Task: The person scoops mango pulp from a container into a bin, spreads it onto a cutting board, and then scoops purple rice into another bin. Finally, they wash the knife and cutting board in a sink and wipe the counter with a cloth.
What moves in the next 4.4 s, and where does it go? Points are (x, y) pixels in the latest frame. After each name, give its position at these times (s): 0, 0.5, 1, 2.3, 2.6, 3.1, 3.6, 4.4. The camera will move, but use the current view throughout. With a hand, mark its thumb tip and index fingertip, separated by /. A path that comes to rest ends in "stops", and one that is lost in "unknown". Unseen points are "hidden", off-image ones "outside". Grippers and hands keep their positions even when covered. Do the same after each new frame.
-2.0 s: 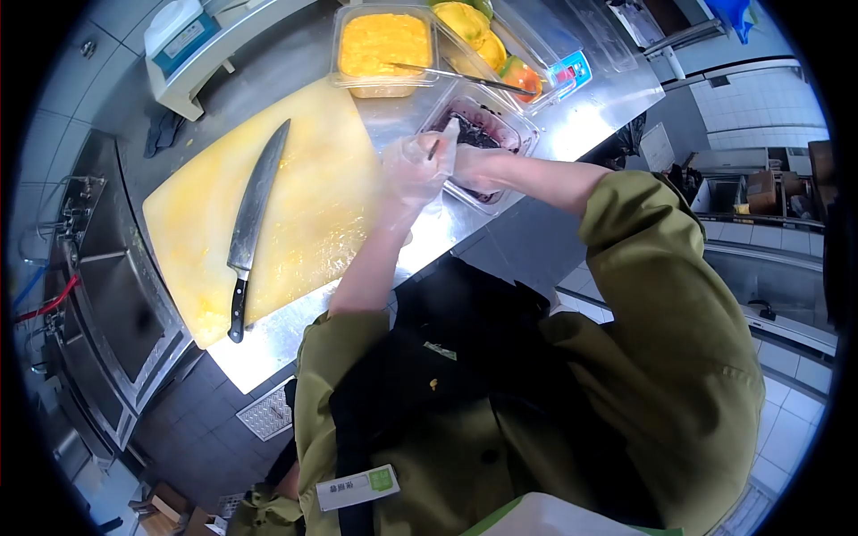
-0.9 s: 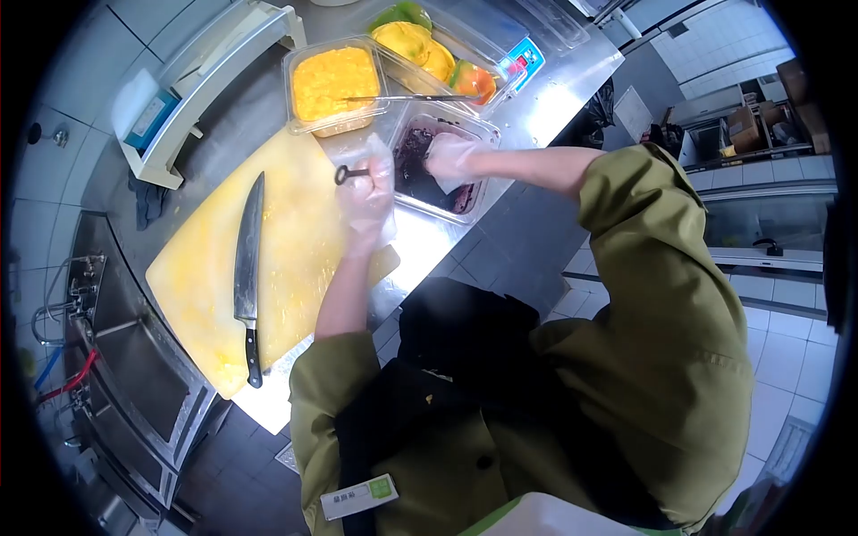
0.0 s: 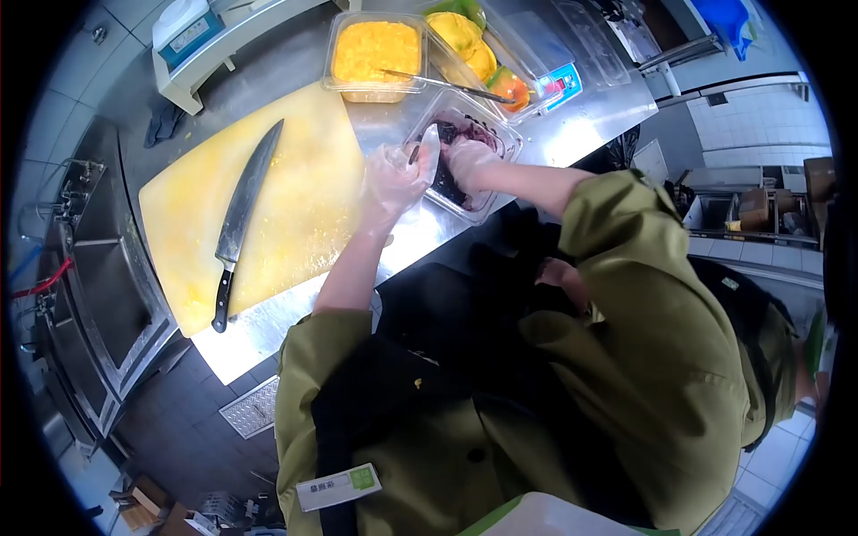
left hand: (427, 146)/(423, 153) (423, 148)/(418, 155) (417, 151)/(412, 158) (406, 138)/(405, 142) (417, 142)/(410, 143) (407, 139)/(399, 140) (414, 154)/(398, 135) (425, 160)/(412, 143)
right hand: (464, 172)/(459, 165) (463, 187)/(460, 182) (447, 187)/(444, 182) (408, 188)/(403, 187) (423, 163)/(421, 161) (428, 182)/(424, 179) (425, 172)/(427, 178) (452, 137)/(449, 144)

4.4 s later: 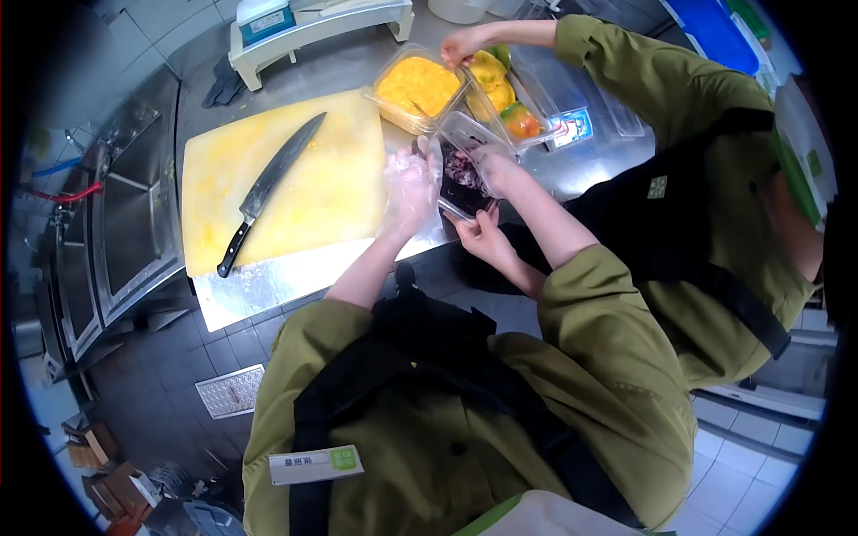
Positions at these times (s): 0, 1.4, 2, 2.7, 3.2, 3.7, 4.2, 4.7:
purple-stained plastic glove: hidden (155, 171) (152, 153) (153, 184) (139, 206) (142, 193) (180, 104) (179, 105)
left hand: (433, 159)/(426, 145) (108, 238)/(113, 235) (113, 219)/(117, 216) (103, 198)/(104, 195) (114, 205)/(114, 203) (106, 196)/(106, 192) (98, 185)/(101, 184) (103, 192)/(111, 198)
right hand: (461, 148)/(457, 153) (131, 165)/(127, 167) (125, 149)/(121, 152) (119, 189)/(124, 191) (115, 214)/(116, 210) (134, 186)/(133, 176) (163, 104)/(173, 97) (222, 236)/(240, 244)

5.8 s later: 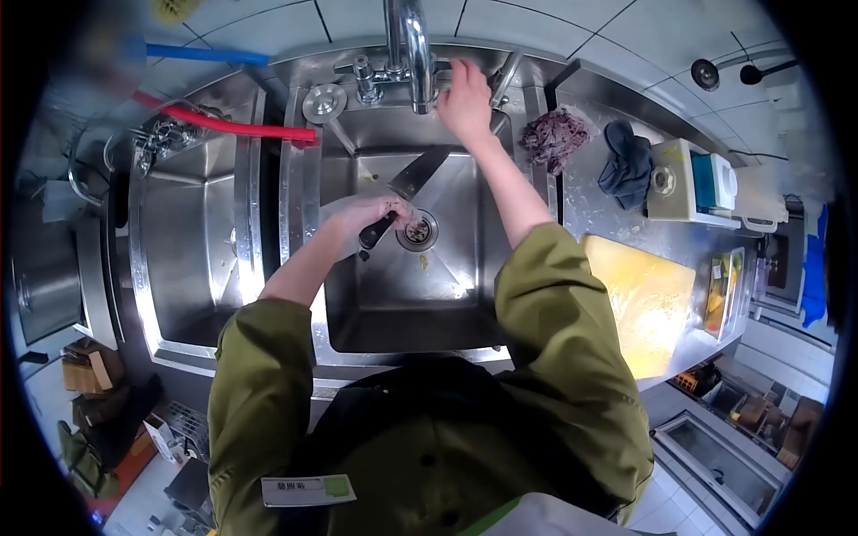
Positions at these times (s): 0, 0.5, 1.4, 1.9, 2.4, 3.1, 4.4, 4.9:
large black-handled chef's knife: (404, 193) (421, 179) (357, 198) (379, 202) (423, 154) (422, 168) (499, 177) outside
left hand: (404, 215)/(408, 221) (430, 175)/(439, 172) (309, 218)/(329, 200) (380, 217)/(379, 212) (392, 150)/(396, 155) (378, 145)/(380, 141) (419, 116)/(423, 127) (396, 100)/(440, 122)
right hand: (441, 88)/(451, 70) (454, 162)/(451, 169) (422, 168)/(421, 178) (401, 155)/(397, 157) (420, 166)/(426, 147) (409, 138)/(432, 136) (531, 157)/(548, 133) unknown

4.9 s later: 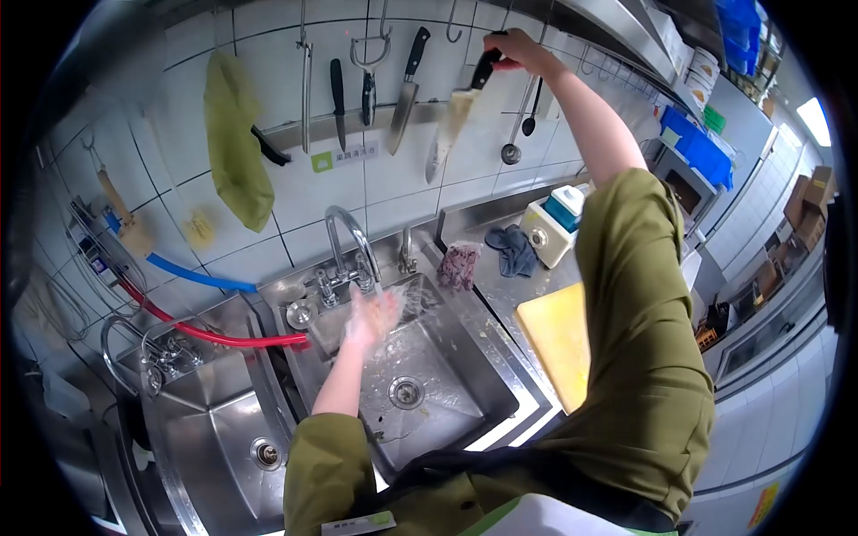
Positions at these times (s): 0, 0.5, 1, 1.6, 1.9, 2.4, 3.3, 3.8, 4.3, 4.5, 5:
large black-handled chef's knife: (460, 107) (437, 133) (437, 133) (437, 133) (437, 133) (437, 133) (437, 133) (437, 133) (437, 133) hidden hidden
yellow cutting board: (560, 342) (560, 342) (560, 342) (581, 341) (571, 348) (364, 438) (402, 367) (399, 379) stops
dark grey cloth: (512, 251) (512, 251) (512, 251) (512, 251) (512, 251) (512, 251) (512, 251) (661, 333) (638, 293) (610, 265) (575, 306)
left hand: (355, 287)/(385, 293) (358, 318)/(375, 311) (430, 330)/(423, 339) (575, 348)/(564, 345) (530, 368)/(521, 365) (303, 496)/(320, 485) (365, 356)/(356, 370) (356, 378)/(353, 388) (411, 487)/(413, 495) (461, 534)/outside (534, 488)/(514, 495)
right hand: (483, 46)/(488, 52) (448, 145)/(452, 142) (458, 373)/(454, 370) (644, 311)/(640, 321) (646, 306)/(634, 320) (437, 361)/(433, 372) (523, 259)/(529, 256) (661, 336)/(668, 330) (636, 282)/(650, 284) (604, 258)/(614, 250) (576, 306)/(567, 293)

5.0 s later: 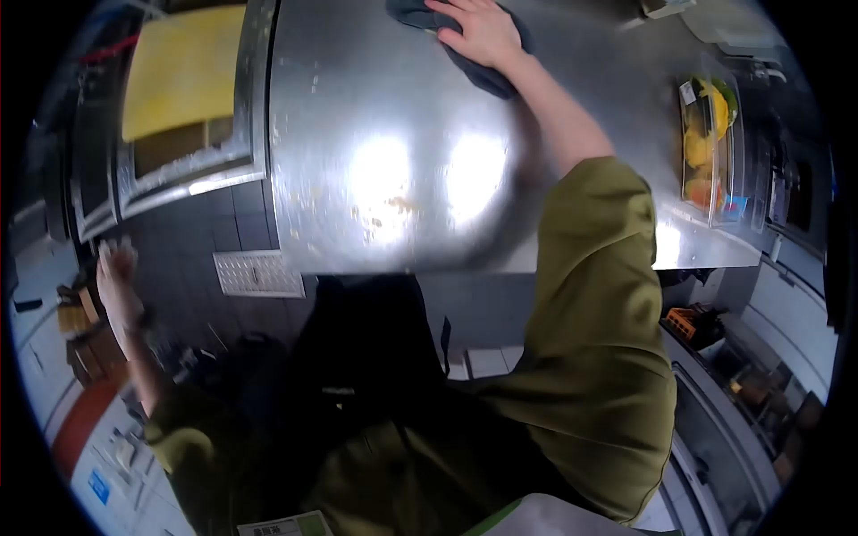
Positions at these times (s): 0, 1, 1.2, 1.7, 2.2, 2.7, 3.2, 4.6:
dark grey cloth: (463, 38) (312, 184) (317, 81) outside outside (222, 47) (242, 37) outside
left hand: (105, 253)/(120, 246) (120, 142)/(129, 133) (117, 130)/(120, 128) (218, 150)/(225, 133) (189, 60)/(198, 60) (206, 40)/(221, 27) (239, 48)/(250, 18) outside
right hand: (445, 32)/outside (285, 182)/(329, 170) (284, 80)/(332, 59) outside outside (213, 43)/(232, 30) outside (689, 140)/(698, 138)

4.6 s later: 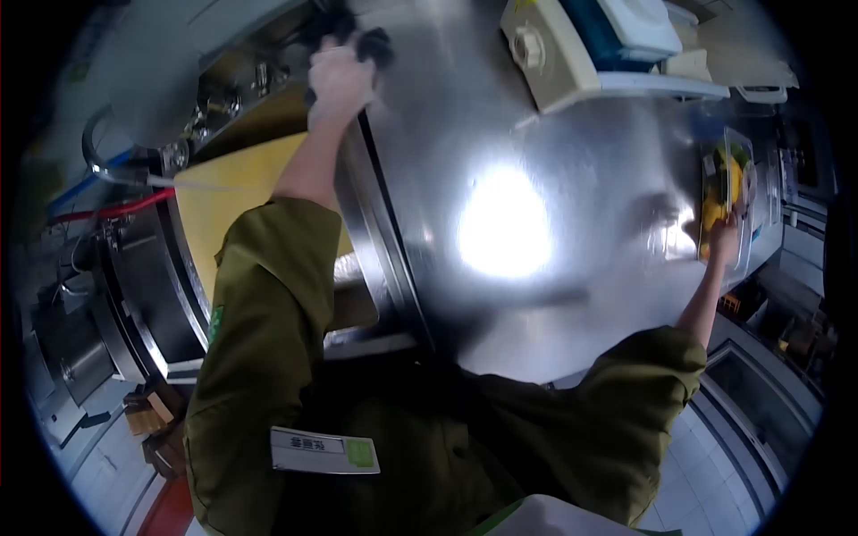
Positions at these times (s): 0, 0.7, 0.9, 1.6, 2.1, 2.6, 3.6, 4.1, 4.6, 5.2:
dark grey cloth: (345, 47) (389, 331) (378, 349) (469, 59) (579, 194) (538, 363) (501, 141) (484, 183) (448, 107) (644, 109)
left hand: (372, 58)/(363, 35) (392, 351)/(419, 337) (363, 360)/(392, 341) (218, 269)/(232, 258) (194, 273)/(202, 259) (177, 284)/(181, 275) (155, 276)/(163, 274) (172, 275)/(180, 273) (158, 254)/(164, 246) (154, 270)/(154, 260)
right hand: (724, 218)/(729, 209) (656, 282)/(677, 274) (572, 297)/(585, 278) (433, 62)/(470, 47) (556, 223)/(572, 204) (525, 351)/(555, 351) (511, 145)/(537, 136) (457, 181)/(509, 165) (475, 111)/(488, 97) (621, 129)/(636, 105)

